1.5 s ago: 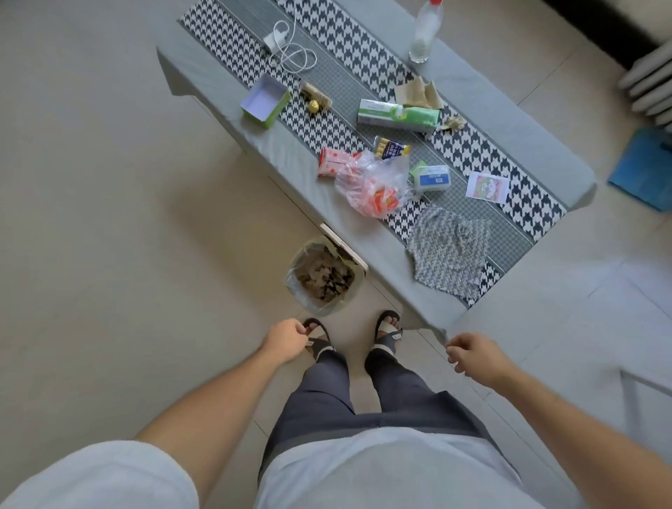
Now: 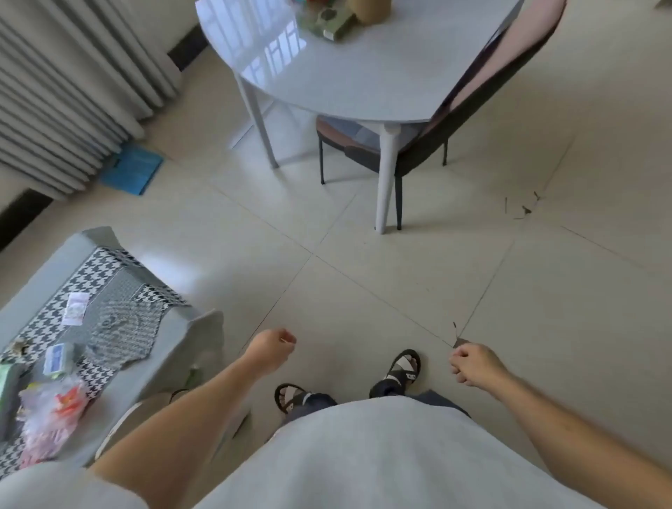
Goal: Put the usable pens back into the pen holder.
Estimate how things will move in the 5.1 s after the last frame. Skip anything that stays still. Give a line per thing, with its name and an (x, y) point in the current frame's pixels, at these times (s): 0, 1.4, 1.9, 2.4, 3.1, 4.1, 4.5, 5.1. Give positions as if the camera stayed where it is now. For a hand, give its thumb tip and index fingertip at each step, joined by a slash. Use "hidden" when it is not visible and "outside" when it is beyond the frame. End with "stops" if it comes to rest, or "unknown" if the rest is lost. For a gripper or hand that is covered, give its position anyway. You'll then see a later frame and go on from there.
left hand: (287, 348)/(293, 346) (496, 143)/(498, 148) (573, 84)/(573, 89) (591, 8)/(591, 13) outside outside outside outside
right hand: (458, 362)/(455, 370) (666, 199)/(665, 199) outside outside outside outside outside outside

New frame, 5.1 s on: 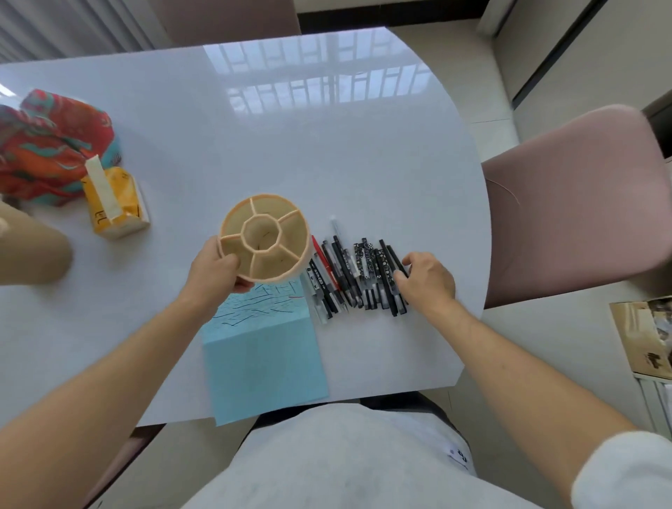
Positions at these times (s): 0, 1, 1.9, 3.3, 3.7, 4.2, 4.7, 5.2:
round beige pen holder: (265, 238) (258, 285) stops
bunch of black pens with silver tips: (393, 262) (344, 253) (276, 245) (257, 296) stops
bunch of patterned black pens: (373, 273) (373, 273) (373, 273) (373, 273) (378, 263) (365, 262) (341, 222) (282, 237)
left hand: (232, 267)/(243, 251) (226, 310)/(234, 288) (226, 306)/(231, 292) (222, 292)/(235, 286) (223, 292)/(235, 287) (224, 293)/(235, 290) (217, 283)/(223, 272) (215, 287)/(230, 280)
right hand: (400, 270)/(405, 264) (347, 270)/(354, 273) (281, 241)/(270, 236) (383, 267)/(391, 269) (381, 269)/(384, 273) (370, 273)/(379, 274) (342, 226)/(337, 223) (282, 236)/(274, 234)

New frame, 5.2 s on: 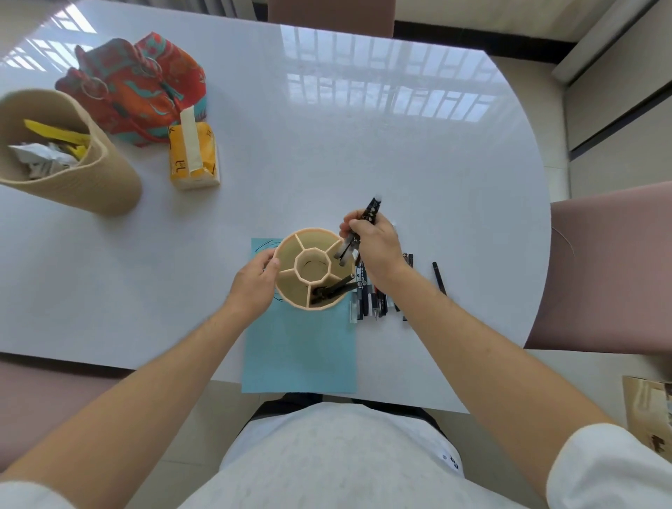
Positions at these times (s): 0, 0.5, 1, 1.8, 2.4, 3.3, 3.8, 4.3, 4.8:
bunch of patterned black pens: (360, 228) (352, 252) stops
small bunch of black and clear pens: (407, 275) (407, 275) (407, 275) (431, 266) (417, 247) (404, 266) (406, 272) (367, 243) (347, 262)
left hand: (275, 259)/(289, 256) (276, 256)/(289, 258) (275, 263)/(285, 252) (274, 265)/(285, 258) (272, 264)/(285, 258) (269, 267)/(284, 257) (265, 269)/(278, 259) stops
right hand: (354, 226)/(348, 223) (351, 235)/(351, 227) (416, 280)/(417, 278) (412, 281)/(419, 278) (396, 260)/(397, 258) (379, 280)/(393, 279) (394, 259)/(390, 260) (370, 220)/(367, 217) (365, 243)/(358, 237)

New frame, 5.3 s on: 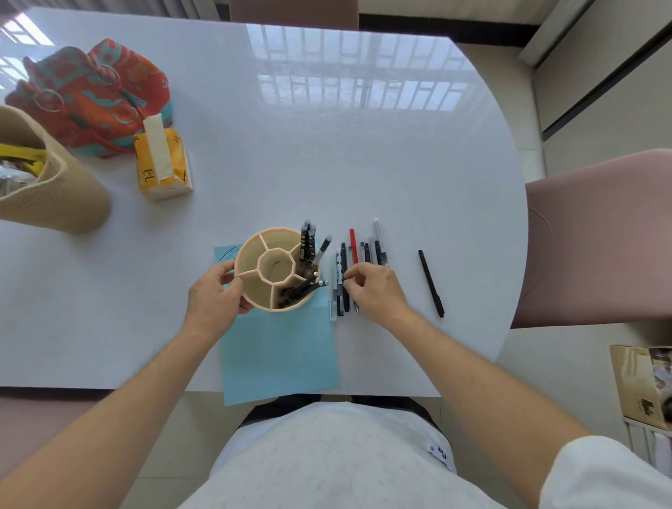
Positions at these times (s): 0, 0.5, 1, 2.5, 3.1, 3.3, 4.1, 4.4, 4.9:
white patterned pen: (338, 279) (338, 272) (324, 244) (302, 243) hidden hidden hidden hidden hidden
slim black pen: (430, 283) (430, 283) (430, 283) (430, 283) (430, 283) (432, 278) (395, 258) (406, 262) (394, 266)
left hand: (238, 280)/(246, 262) (235, 283)/(241, 264) (236, 284)/(237, 267) (249, 285)/(237, 274) (245, 288)/(234, 280) (252, 292)/(234, 286) (238, 273)/(239, 265) (238, 272)/(238, 266) (242, 279)/(239, 273)
right hand: (349, 281)/(344, 281) (343, 285)/(352, 294) (324, 249)/(324, 251) (302, 239)/(308, 248) (433, 267)/(431, 261) (432, 292)/(440, 288) (388, 273)/(385, 274) (398, 267)/(400, 285) (383, 270)/(376, 283)

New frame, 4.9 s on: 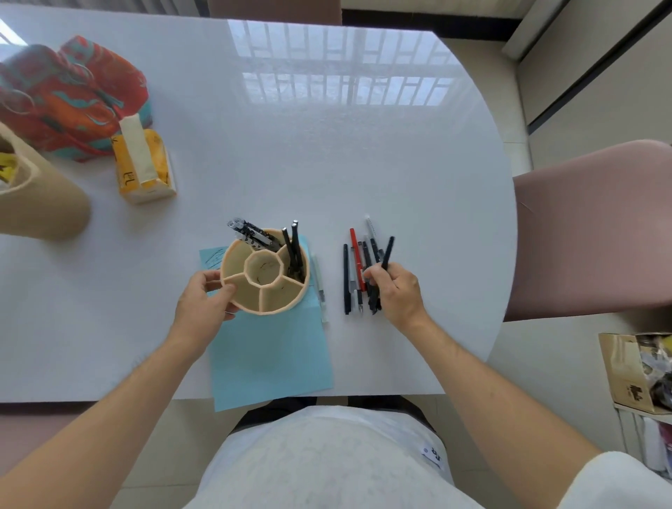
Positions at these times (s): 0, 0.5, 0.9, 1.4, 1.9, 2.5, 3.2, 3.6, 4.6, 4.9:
slim black pen: (384, 264) (324, 251) (315, 242) (332, 248) (296, 281) stops
bunch of thick black pens: (371, 275) (371, 275) (371, 275) (371, 275) (371, 275) (371, 275) (364, 275) (359, 276) (299, 269) (293, 275)
left hand: (230, 282)/(226, 276) (235, 289)/(226, 274) (235, 289)/(225, 273) (234, 287)/(225, 275) (234, 291)/(223, 277) (234, 289)/(226, 273) (235, 288)/(228, 273) (235, 287)/(227, 272) (237, 289)/(227, 272) (247, 297)/(226, 282)
right hand: (373, 269)/(367, 282) (317, 252)/(316, 251) (311, 244)/(305, 239) (325, 249)/(322, 246) (341, 271)/(339, 265) (379, 274)/(388, 285) (367, 271)/(372, 275) (364, 276)/(379, 274) (332, 258)/(338, 265) (311, 266)/(311, 270)

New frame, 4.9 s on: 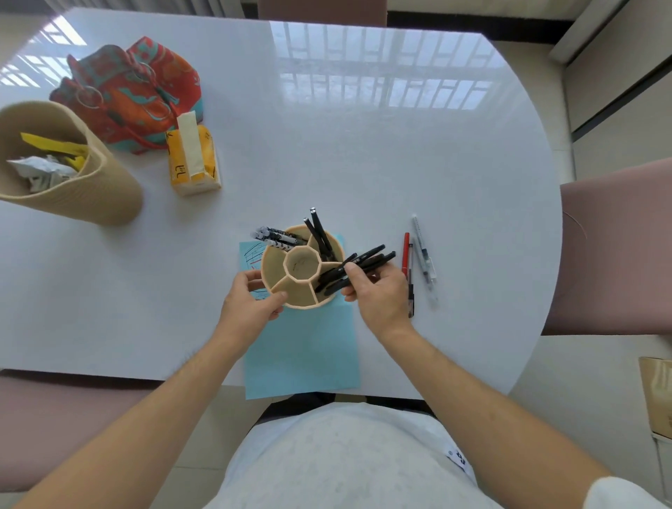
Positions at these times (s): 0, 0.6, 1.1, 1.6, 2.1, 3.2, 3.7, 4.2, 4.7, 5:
bunch of thick black pens: (357, 270) (343, 252) stops
pair of clear pens with black grips: (411, 291) (411, 291) (414, 284) (391, 282) (365, 252) (337, 246) stops
red pen: (405, 257) (405, 257) (405, 257) (405, 257) (405, 257) (403, 263) (345, 276) (331, 283) stops
translucent grey pens: (422, 251) (422, 251) (422, 251) (422, 251) (422, 251) (422, 251) (422, 251) (422, 251) (424, 253) (414, 270)
left hand: (285, 291)/(265, 275) (261, 263)/(262, 256) (267, 280)/(264, 270) (267, 279)/(264, 274) (270, 278)/(263, 267) (265, 267)/(268, 258) (272, 286)/(267, 265) (272, 286)/(266, 266) (268, 283)/(264, 266) (267, 282)/(264, 266)
right hand: (350, 265)/(350, 269) (426, 280)/(420, 279) (417, 289)/(421, 299) (392, 283)/(398, 289) (355, 255)/(357, 260) (402, 268)/(403, 260) (346, 277)/(345, 273) (422, 267)/(419, 264) (419, 269)/(424, 268) (410, 280)/(417, 289)

